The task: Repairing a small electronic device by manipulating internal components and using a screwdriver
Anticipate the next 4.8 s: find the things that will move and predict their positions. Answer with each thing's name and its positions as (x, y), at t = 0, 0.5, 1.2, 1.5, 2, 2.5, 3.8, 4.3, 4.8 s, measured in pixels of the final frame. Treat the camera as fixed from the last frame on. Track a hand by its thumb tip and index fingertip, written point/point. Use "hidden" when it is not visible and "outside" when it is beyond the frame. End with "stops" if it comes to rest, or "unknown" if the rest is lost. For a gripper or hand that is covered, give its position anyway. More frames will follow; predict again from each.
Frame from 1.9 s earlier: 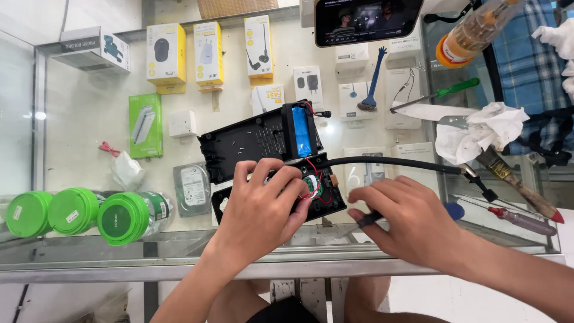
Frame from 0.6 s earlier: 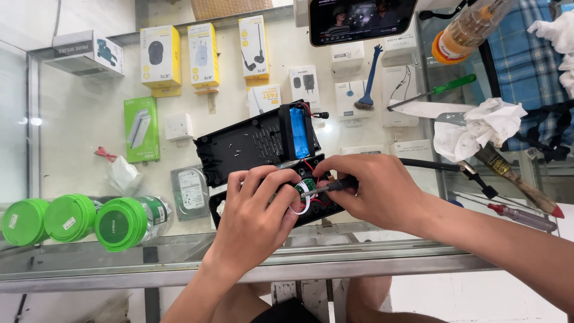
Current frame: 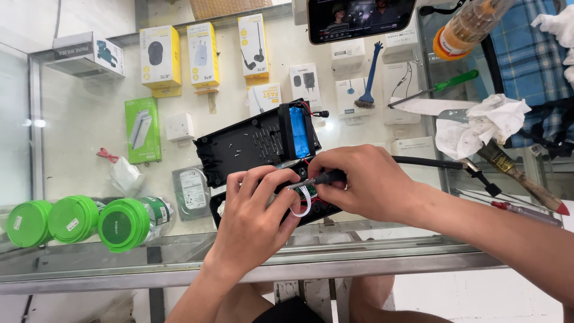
small black-handled screwdriver: (321, 179) (299, 187) (298, 163) (298, 161) (277, 178) (264, 161) (277, 157) (289, 167) (307, 165)
small green circuit board: (308, 188) (303, 182) (296, 173) (298, 169) (288, 165) (280, 162) (285, 161) (290, 163) (293, 161)
metal pump motor with white head: hidden (268, 212) (267, 212) (268, 211) (264, 212) (264, 208) (252, 215) stops
left hand: (295, 197)/(290, 206) (301, 198)/(282, 190) (297, 191)/(279, 183) (295, 191)/(284, 181) (298, 191)/(280, 188) (293, 184)/(279, 179) (196, 124)/(190, 125) (191, 123)/(185, 125) (189, 122)/(184, 125)
right hand: (323, 186)/(316, 181) (306, 180)/(313, 172) (314, 164)/(309, 160) (314, 164)/(310, 162) (306, 160)/(311, 165) (296, 144)/(281, 142) (292, 153)/(283, 149) (305, 155)/(288, 154) (303, 155)/(294, 149)

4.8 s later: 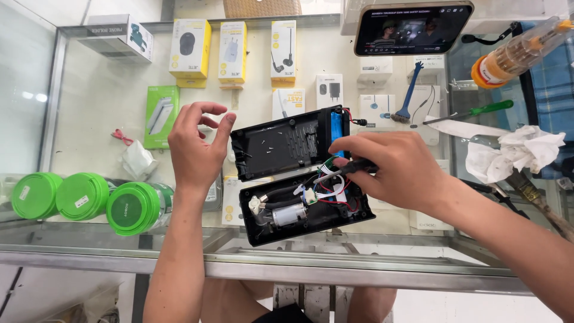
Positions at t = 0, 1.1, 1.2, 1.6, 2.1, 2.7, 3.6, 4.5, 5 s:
small black-handled screwdriver: (345, 170) (410, 249) (411, 246) (379, 234) (360, 227) stops
left hand: (232, 113)/(225, 115) (220, 104)/(219, 102) (225, 107)/(224, 105) (232, 109)/(231, 108) (232, 107)/(230, 107) (231, 108)/(229, 108) (228, 105)/(226, 105) stops
right hand: (342, 160)/(335, 152) (400, 226)/(402, 221) (400, 224)/(403, 220) (384, 214)/(357, 199) (366, 219)/(350, 201) (366, 219)/(355, 201) (365, 227)/(352, 203) (361, 222)/(351, 202) (360, 223)/(353, 202)

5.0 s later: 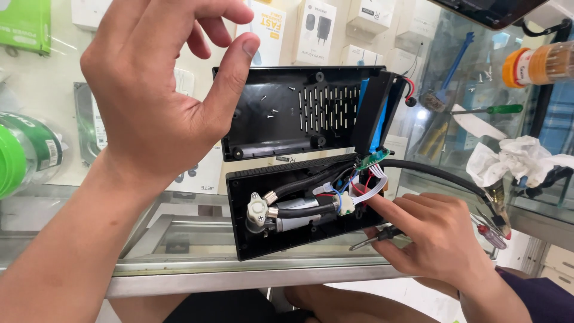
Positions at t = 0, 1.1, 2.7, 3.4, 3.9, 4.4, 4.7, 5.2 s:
small black-handled screwdriver: (382, 235) (385, 237) (389, 250) (402, 242) (396, 236) (395, 235) (392, 228) (375, 219)
open black plastic device casing: (307, 206) (307, 206) (313, 205) (321, 206) (328, 208) (329, 204) (323, 202) (314, 204)
left hand: (242, 23)/(242, 24) (244, 20)/(242, 18) (261, 50)/(232, 65) (264, 60)/(242, 54) (270, 75)/(245, 60) (279, 94)/(243, 75) (276, 90)/(241, 84) (278, 180)/(266, 184)
right hand: (373, 227)/(370, 202) (375, 222)/(367, 197) (369, 226)/(377, 205) (358, 216)/(381, 209) (370, 212)/(390, 212) (371, 206)/(386, 205) (360, 201)/(378, 202) (356, 209)/(367, 208)

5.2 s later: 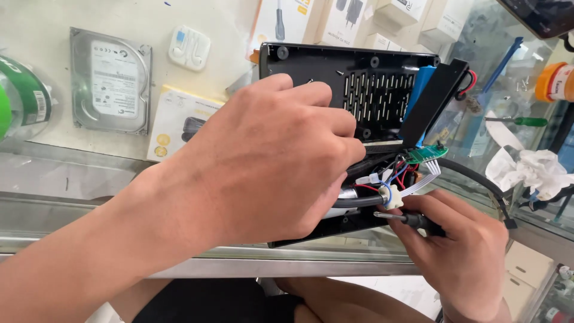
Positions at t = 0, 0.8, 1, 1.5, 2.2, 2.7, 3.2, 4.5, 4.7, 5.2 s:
small black-handled screwdriver: (412, 220) (409, 219) (423, 243) (413, 269) (408, 255) (408, 250) (394, 250) (399, 249) (401, 251) (406, 253)
left hand: (339, 172)/(322, 174) (314, 166)/(318, 178) (346, 160)/(337, 166) (391, 181)/(407, 173) (421, 181)/(446, 156) (444, 216)/(465, 175) (390, 211)/(422, 210) (423, 195)/(442, 172) (468, 190)/(464, 100) (448, 211)/(459, 117)
right hand: (392, 208)/(404, 208) (395, 209)/(404, 208) (396, 231)/(407, 222) (414, 261)/(417, 251) (409, 248)/(414, 240) (408, 249)/(418, 235) (397, 250)/(404, 233) (400, 249)/(408, 236) (404, 251)/(411, 238) (410, 251)/(415, 240)

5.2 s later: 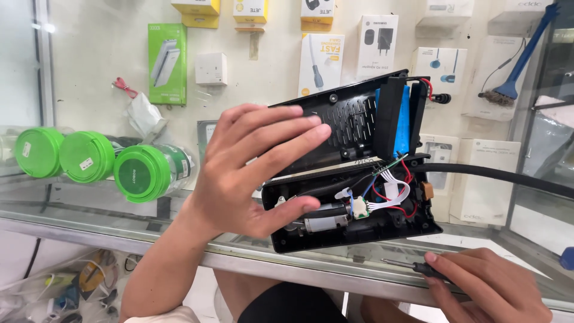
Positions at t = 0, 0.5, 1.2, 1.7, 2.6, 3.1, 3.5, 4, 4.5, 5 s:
small black-handled screwdriver: (422, 268) (420, 266) (420, 265) (422, 267) (426, 265) (430, 261) (433, 258) stops
metal pump motor with white head: (314, 217) (314, 217) (316, 220) (315, 220) (305, 221) (302, 217) (304, 215) stops
left hand: (317, 201)/(321, 132) (317, 220)/(311, 191) (312, 203)/(297, 206) (312, 202)/(300, 209) (276, 182)/(296, 185) (258, 205)/(273, 191) (257, 217)/(268, 192) (274, 223)/(264, 210) (273, 226)/(257, 212) (275, 226)/(263, 210)
right hand: (430, 267)/(430, 254) (429, 269)/(430, 252) (429, 261)/(431, 254) (428, 264)/(431, 254) (433, 265)/(430, 250) (431, 259)/(433, 243) (432, 254)/(431, 239) (427, 249)/(430, 240) stops

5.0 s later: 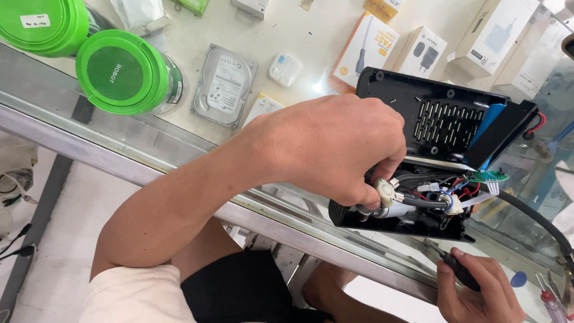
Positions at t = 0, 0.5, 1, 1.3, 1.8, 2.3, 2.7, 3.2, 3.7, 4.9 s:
metal pump motor with white head: (388, 199) (389, 200) (387, 200) (386, 199) (386, 198) (389, 195) (401, 201) stops
left hand: (370, 203)/(365, 182) (358, 185)/(364, 184) (355, 185)/(360, 187) (351, 182)/(356, 184) (353, 189)/(357, 183) (378, 203)/(358, 178) (397, 210)/(367, 178) (399, 215)/(368, 178) (397, 213)/(374, 175) (396, 214)/(373, 177)

